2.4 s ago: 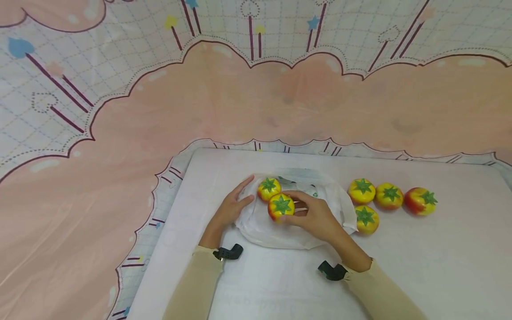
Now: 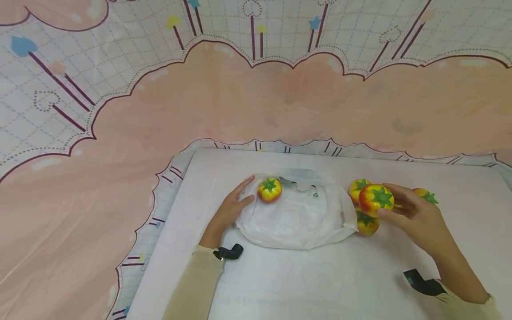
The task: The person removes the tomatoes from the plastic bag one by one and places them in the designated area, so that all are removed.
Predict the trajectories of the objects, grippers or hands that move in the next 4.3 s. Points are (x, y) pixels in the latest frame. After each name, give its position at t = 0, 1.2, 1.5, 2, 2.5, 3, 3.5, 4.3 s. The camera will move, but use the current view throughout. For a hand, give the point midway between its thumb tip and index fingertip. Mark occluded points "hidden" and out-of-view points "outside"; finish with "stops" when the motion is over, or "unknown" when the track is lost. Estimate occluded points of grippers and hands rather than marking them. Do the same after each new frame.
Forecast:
yellow-red tomato: (376, 200) (396, 214) (399, 218) (396, 221) stops
right hand: (374, 197) (395, 211) (396, 214) (395, 218) (390, 218) (390, 217) (390, 218) (396, 212)

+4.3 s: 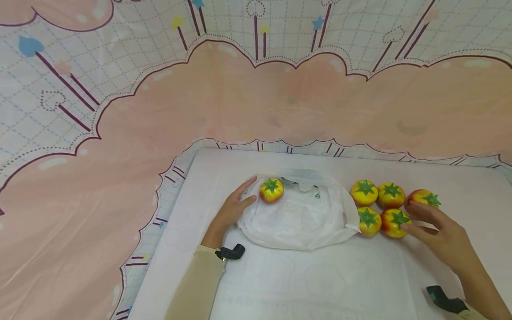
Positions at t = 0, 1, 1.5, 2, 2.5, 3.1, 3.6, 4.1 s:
right hand: (399, 213) (365, 193) (335, 189) (307, 188) (288, 188) (273, 188) (268, 187) (268, 188)

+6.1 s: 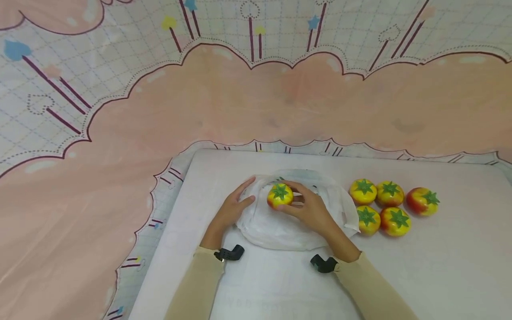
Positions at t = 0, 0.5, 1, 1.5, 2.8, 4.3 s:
yellow-red tomato: (279, 196) (296, 196) (310, 196) (328, 196) (384, 197) (431, 218)
right hand: (275, 195) (293, 194) (307, 194) (325, 193) (382, 193) (430, 212)

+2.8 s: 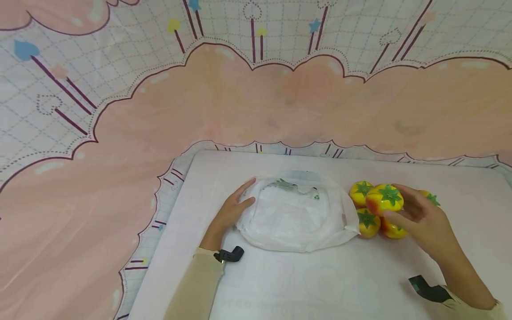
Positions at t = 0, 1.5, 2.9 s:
yellow-red tomato: (384, 200) (432, 222) (428, 230)
right hand: (383, 196) (431, 217) (426, 225)

